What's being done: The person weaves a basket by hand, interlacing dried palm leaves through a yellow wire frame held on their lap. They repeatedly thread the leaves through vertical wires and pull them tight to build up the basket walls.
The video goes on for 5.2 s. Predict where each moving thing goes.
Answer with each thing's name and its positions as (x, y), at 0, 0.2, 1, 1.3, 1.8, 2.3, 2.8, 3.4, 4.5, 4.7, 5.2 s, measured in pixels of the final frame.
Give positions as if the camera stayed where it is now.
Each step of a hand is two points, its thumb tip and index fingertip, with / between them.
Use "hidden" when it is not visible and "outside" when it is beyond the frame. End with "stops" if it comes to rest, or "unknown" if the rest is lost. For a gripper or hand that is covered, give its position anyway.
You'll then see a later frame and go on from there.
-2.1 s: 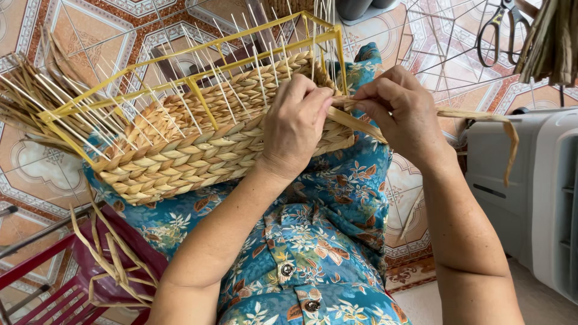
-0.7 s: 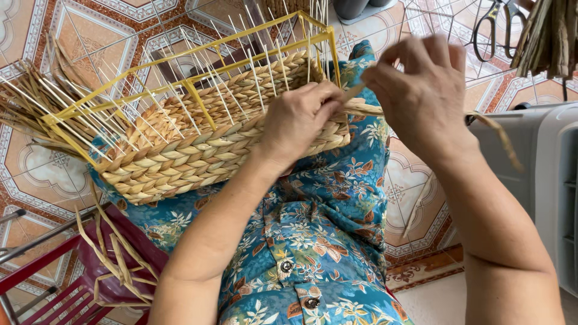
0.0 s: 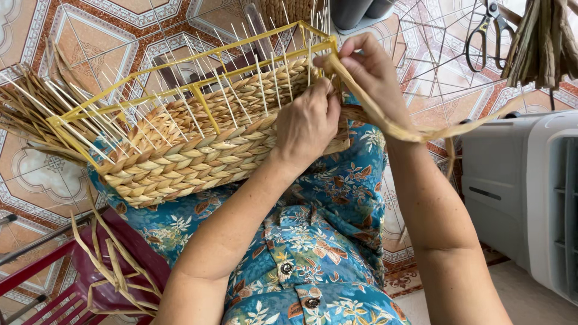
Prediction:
woven basket with yellow wire frame: (212, 131) (214, 133) (214, 137) (209, 134) (211, 129) (193, 118) (268, 128) (213, 153) (197, 164) (191, 162) (212, 151)
long dried palm leaf strand: (397, 131) (399, 147) (386, 92) (397, 77) (456, 56) (371, 76) (320, 138) (250, 221) (207, 187) (209, 189) (301, 217)
long dried palm leaf strand: (438, 140) (458, 153) (374, 130) (378, 129) (361, 97) (346, 10) (301, 254) (270, 253) (248, 275) (241, 271) (270, 169)
left hand: (333, 93)/(329, 91) (334, 93)/(330, 95) (333, 121)/(341, 98) (328, 102)/(338, 86) (339, 86)/(341, 81) (329, 47)/(320, 46) (150, 161)/(144, 139) (163, 194)/(147, 186) (156, 192)/(161, 188) (143, 184)/(153, 181) (189, 181)/(178, 178)
right hand: (342, 56)/(343, 56) (344, 72)/(333, 61) (450, 63)/(450, 63) (420, 90)/(397, 91) (354, 88)/(352, 82) (392, 95)/(390, 80) (364, 149)/(362, 112) (328, 157)/(335, 139) (231, 183)/(235, 170) (239, 186)/(236, 175) (226, 172)/(204, 149)

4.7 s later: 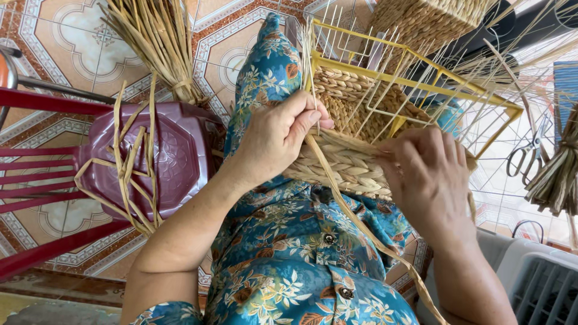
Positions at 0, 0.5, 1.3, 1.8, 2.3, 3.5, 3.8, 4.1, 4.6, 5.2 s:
woven basket with yellow wire frame: (384, 119) (382, 122) (387, 126) (392, 127) (394, 127) (391, 121) (389, 123) (388, 122) (393, 121) (390, 125)
long dried palm leaf strand: (366, 148) (464, 207) (368, 188) (367, 179) (390, 155) (403, 153) (382, 150) (531, 149) (399, 154) (398, 160)
long dried palm leaf strand: (361, 226) (427, 162) (431, 148) (451, 175) hidden (371, 185) (373, 187) (370, 183) (372, 186) (420, 148)
left hand: (323, 112)/(325, 115) (335, 132)/(330, 125) (344, 131)/(344, 131) (328, 117)/(327, 103) (359, 145)/(353, 137) (368, 136)/(364, 133) (365, 136)/(362, 133) (361, 130)/(358, 128) (346, 121)/(351, 114) (376, 144)/(367, 141)
right hand: (378, 160)/(386, 150) (371, 144)/(368, 117) (445, 147)/(473, 129) (464, 188)/(466, 175) (420, 170)/(415, 154) (410, 166)/(424, 150) (393, 157)/(403, 151) (400, 142)/(404, 147) (408, 169)/(422, 160) (419, 175)/(423, 165)

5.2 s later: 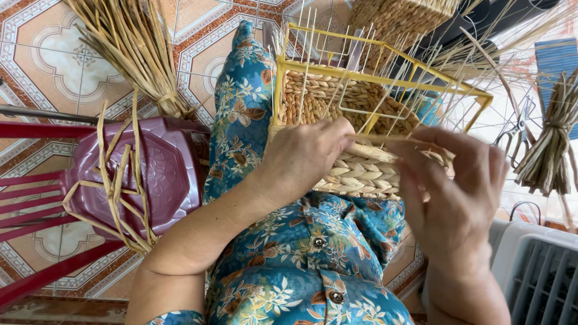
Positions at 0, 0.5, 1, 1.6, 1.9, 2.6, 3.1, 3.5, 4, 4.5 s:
long dried palm leaf strand: (375, 153) (366, 166) (383, 180) (375, 175) (440, 103) (356, 114) (372, 114) (398, 148) (465, 175) (469, 185)
long dried palm leaf strand: (397, 140) (435, 111) (391, 150) (421, 162) (431, 174) (457, 203) (383, 175) (387, 191) (391, 187) (456, 163)
left hand: (353, 139)/(345, 137) (342, 130)/(341, 122) (360, 142)/(359, 137) (363, 130)/(358, 116) (367, 170)/(364, 157) (354, 143)/(355, 127) (355, 142)/(361, 129) (362, 137)/(364, 134) (329, 158)/(342, 141) (377, 147)/(378, 140)
right hand: (395, 168)/(397, 158) (390, 144)/(386, 141) (406, 160)/(417, 153) (389, 188)/(397, 182) (402, 141)/(409, 135) (375, 131)/(373, 118) (423, 116)/(418, 117) (410, 169)/(407, 155) (497, 196)/(492, 187) (465, 196)/(470, 189)

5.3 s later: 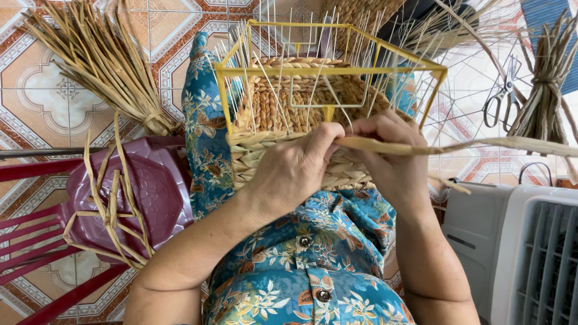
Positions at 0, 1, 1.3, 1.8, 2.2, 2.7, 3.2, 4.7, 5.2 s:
woven basket with yellow wire frame: (321, 108) (322, 107) (324, 105) (320, 109) (319, 108) (320, 105) (312, 109) (305, 111) (305, 111)
long dried palm leaf strand: (443, 181) (385, 180) (385, 180) (412, 106) (439, 140) (401, 140) (385, 148) (386, 156) (386, 156)
long dried palm leaf strand: (443, 147) (381, 139) (398, 141) (480, 174) (440, 172) (397, 169) (421, 145) (430, 137) (430, 137)
pale dried palm leaf strip: (114, 196) (114, 196) (114, 196) (114, 196) (114, 196) (114, 196) (114, 196) (114, 196) (103, 188)
left hand: (335, 142)/(336, 133) (355, 134)/(358, 129) (353, 128)/(353, 118) (364, 133)/(352, 132) (362, 130)/(355, 131) (361, 133)/(366, 120) (376, 145)/(374, 131) (187, 130)/(191, 122) (99, 204)/(95, 201)
right hand: (346, 139)/(354, 134) (386, 148)/(396, 144) (393, 153)/(412, 141) (380, 133)/(380, 129) (375, 153)/(365, 148) (416, 148)/(432, 146) (407, 164)/(411, 154) (452, 153)/(459, 145) unknown

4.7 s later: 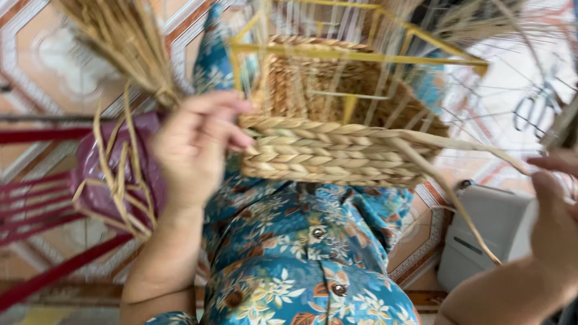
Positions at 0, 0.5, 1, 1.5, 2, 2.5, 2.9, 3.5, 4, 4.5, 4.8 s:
woven basket with yellow wire frame: (339, 104) (339, 104) (339, 104) (339, 104) (360, 105) (355, 109) (352, 107) (353, 105) (348, 105) (354, 105) (355, 105)
long dried palm leaf strand: (465, 146) (465, 146) (465, 146) (465, 146) (465, 146) (409, 146) (524, 180) hidden hidden hidden hidden
pale dried palm leaf strip: (122, 167) (124, 152) (128, 110) (339, 176) outside outside outside (576, 179) (571, 158) (571, 209) (511, 187)
left hand: (227, 109)/(232, 101) (124, 166)/(121, 163) (138, 133)/(135, 137) (262, 196)/(265, 190) (400, 163)/(415, 142) (427, 155)/(439, 146) (419, 161)/(429, 154) (452, 148)/(447, 139) (447, 140)/(440, 137) (451, 132)/(454, 118) (455, 144)/(475, 100)

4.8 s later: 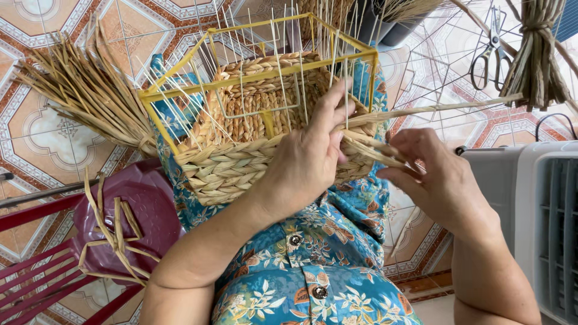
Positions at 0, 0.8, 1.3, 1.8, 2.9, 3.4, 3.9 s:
woven basket with yellow wire frame: (266, 117) (255, 120) (246, 127) (248, 125) (267, 121) (271, 121) (266, 116)
pale dried palm leaf strip: (379, 155) (375, 28) (343, 36) (315, 34) (398, 118) (437, 117) (440, 94)
left hand: (344, 127)/(344, 84) (370, 140)/(365, 134) (364, 124)/(352, 121) (365, 125)/(359, 119) (357, 122)/(354, 113) (371, 129)/(372, 102) (387, 118)/(400, 76)
right hand: (385, 175)/(402, 144) (362, 105)/(383, 91) (382, 102)/(386, 83) (363, 104)/(357, 95) (437, 102)/(430, 100) (539, 117)/(523, 114) outside

